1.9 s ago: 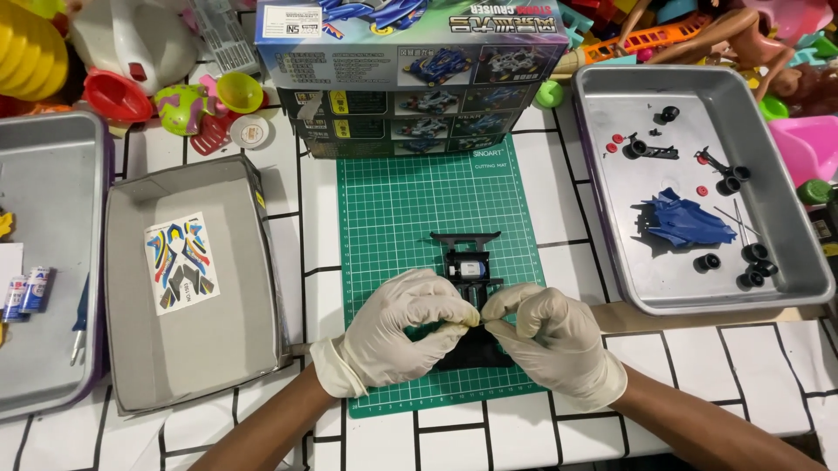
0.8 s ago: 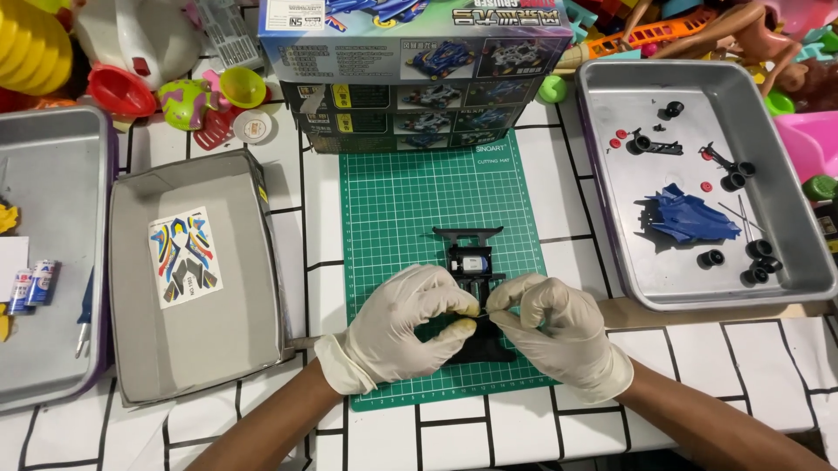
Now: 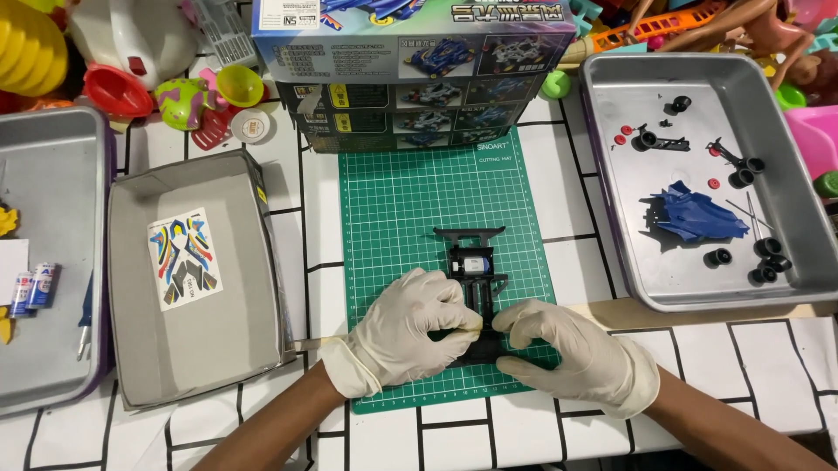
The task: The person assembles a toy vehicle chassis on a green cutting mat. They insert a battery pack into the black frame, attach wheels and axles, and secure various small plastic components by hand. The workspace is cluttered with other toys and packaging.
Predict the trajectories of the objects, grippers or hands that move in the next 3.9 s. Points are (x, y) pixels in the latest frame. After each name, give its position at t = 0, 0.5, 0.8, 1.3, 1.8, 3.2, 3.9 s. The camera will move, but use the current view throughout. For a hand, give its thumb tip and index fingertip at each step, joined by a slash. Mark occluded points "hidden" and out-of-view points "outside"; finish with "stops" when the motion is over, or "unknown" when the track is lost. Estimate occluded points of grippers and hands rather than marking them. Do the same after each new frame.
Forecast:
blue and white AA battery: (43, 285) (43, 285) (43, 285) (43, 285) (43, 285) (502, 305) (487, 302)
left hand: (472, 326)/(474, 336) (476, 337)/(473, 325) (475, 340)/(471, 324) (481, 337)/(457, 328) (137, 282)/(142, 271) (511, 322)/(499, 242) (489, 368)/(448, 252)
right hand: (504, 363)/(521, 347) (502, 355)/(516, 352) (508, 356)/(524, 341) (530, 308)/(514, 262) (536, 306)/(520, 270) (505, 310)/(504, 288) (487, 288)/(496, 282)

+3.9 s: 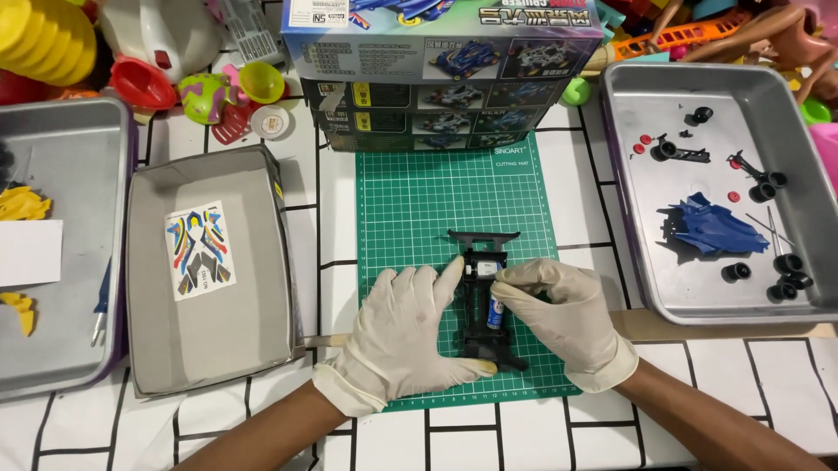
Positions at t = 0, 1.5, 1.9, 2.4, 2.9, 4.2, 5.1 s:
blue and white AA battery: (496, 309) (491, 315) (493, 309) (493, 309) (483, 297) (504, 282) (503, 286)
blue and white AA battery: hidden hidden (456, 296) (514, 313) (497, 297) (511, 297) (489, 298)
left hand: (495, 376)/(458, 256) (495, 384)/(457, 255) (457, 312)/(461, 243) (449, 282)/(466, 217) (454, 285)/(466, 234) (469, 275)/(476, 257) (491, 288)/(499, 288)
right hand: (496, 295)/(506, 289) (497, 295)/(490, 291) (498, 308)/(508, 292) (502, 309)/(500, 293) (494, 327)/(485, 317) (537, 306)/(528, 261) (495, 319)/(498, 289)

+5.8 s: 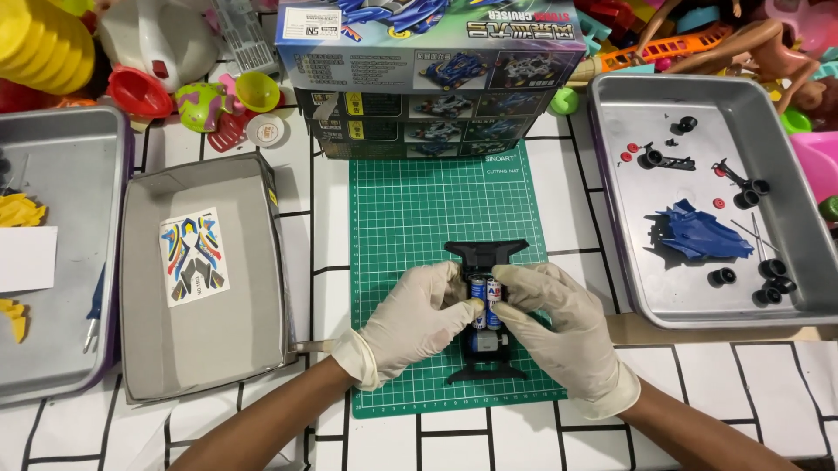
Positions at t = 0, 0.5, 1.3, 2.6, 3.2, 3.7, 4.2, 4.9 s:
blue and white AA battery: (494, 304) (494, 310) (495, 311) (489, 294) (482, 291) (482, 301) (441, 298) (6, 323)
blue and white AA battery: (478, 302) (479, 311) (479, 313) (477, 294) (471, 295) (467, 303) (406, 325) outside
left hand: (484, 300)/(484, 299) (474, 280)/(438, 306) (473, 284)/(440, 308) (472, 300)/(443, 232) (479, 311)/(468, 264) (482, 318)/(482, 269) (441, 323)/(448, 282) (292, 275)/(266, 277)
right hand: (495, 310)/(499, 272) (490, 316)/(493, 274) (489, 313)/(489, 283) (493, 306)/(503, 262) (486, 310)/(482, 266) (497, 310)/(484, 280) (503, 315)/(505, 264) (517, 288)/(502, 273)

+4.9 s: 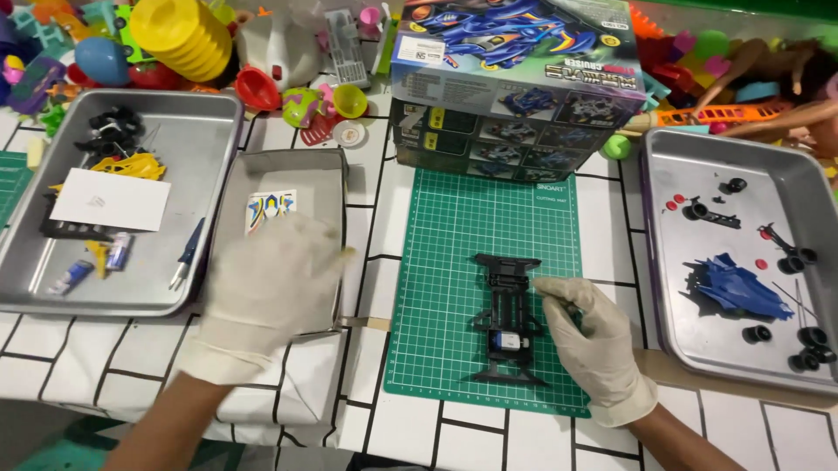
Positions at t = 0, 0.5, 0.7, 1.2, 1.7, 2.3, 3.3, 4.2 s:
white-backed sticker sheet: (111, 200) (111, 200) (111, 200) (111, 200) (111, 200) (174, 153) (212, 181) (212, 181)
left hand: (356, 251)/(332, 251) (503, 300)/(481, 283) (500, 299)/(474, 279) (399, 276)/(392, 252) (65, 246)/(69, 229) (125, 173)/(134, 153) (93, 266)/(79, 244) (358, 281)/(359, 275)
right hand: (551, 301)/(539, 284) (541, 303)/(535, 282) (539, 305)/(533, 281) (540, 307)/(534, 282) (537, 311)/(529, 289) (539, 311)/(528, 286) (536, 309)/(528, 283) (522, 270)/(506, 253)

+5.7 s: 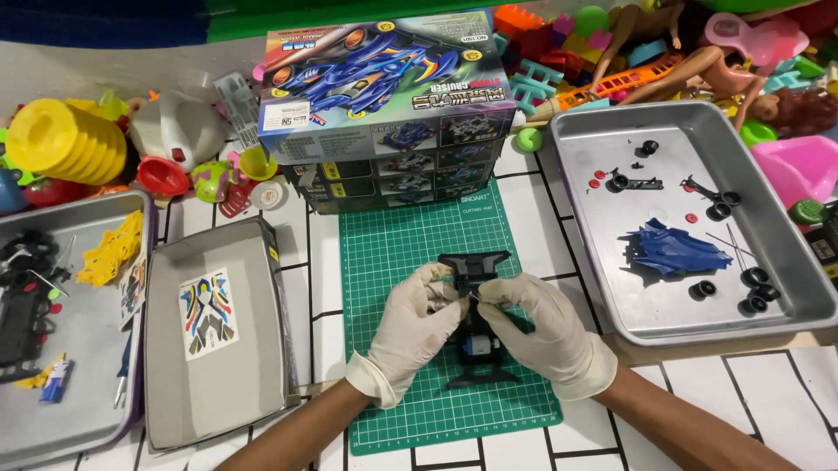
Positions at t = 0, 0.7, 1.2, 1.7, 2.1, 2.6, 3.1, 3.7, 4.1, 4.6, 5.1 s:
black toy car chassis: (477, 319) (471, 330) (469, 336) (467, 332) (474, 333) (478, 339) (479, 340) (468, 340) stops
left hand: (474, 301)/(470, 271) (467, 302)/(467, 276) (465, 320)/(466, 297) (464, 311)/(460, 301) (458, 299)/(475, 277) (455, 299)/(464, 280) (454, 299)/(460, 280) (455, 299)/(455, 277) (463, 300)/(459, 284) (455, 302)/(455, 293) (461, 303)/(468, 278)
right hand: (478, 299)/(483, 287) (483, 314)/(486, 300) (483, 319)/(479, 298) (483, 310)/(498, 281) (495, 291)/(499, 280) (478, 296)/(481, 278) (479, 298)/(478, 292) (469, 306)/(466, 298) (468, 308)/(463, 304) (573, 258)/(568, 239) (713, 300)/(714, 280)

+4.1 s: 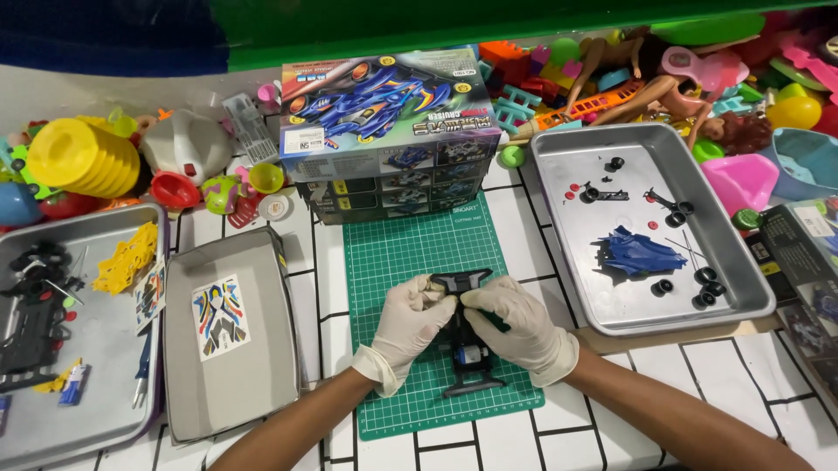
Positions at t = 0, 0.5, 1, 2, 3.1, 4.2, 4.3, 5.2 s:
black toy wheel: (661, 288) (661, 288) (661, 288) (702, 266) (682, 279) (677, 260) (677, 258) (664, 259)
left hand: (460, 297)/(456, 283) (453, 298)/(453, 291) (460, 298)/(465, 277) (459, 306)/(464, 294) (458, 305)/(461, 303) stops
right hand: (465, 303)/(461, 299) (553, 258)/(549, 242) (672, 293)/(672, 276) (707, 275)/(697, 255) (683, 286)/(674, 272) (686, 263)/(682, 247) (687, 263)/(682, 247) (679, 263)/(670, 251)

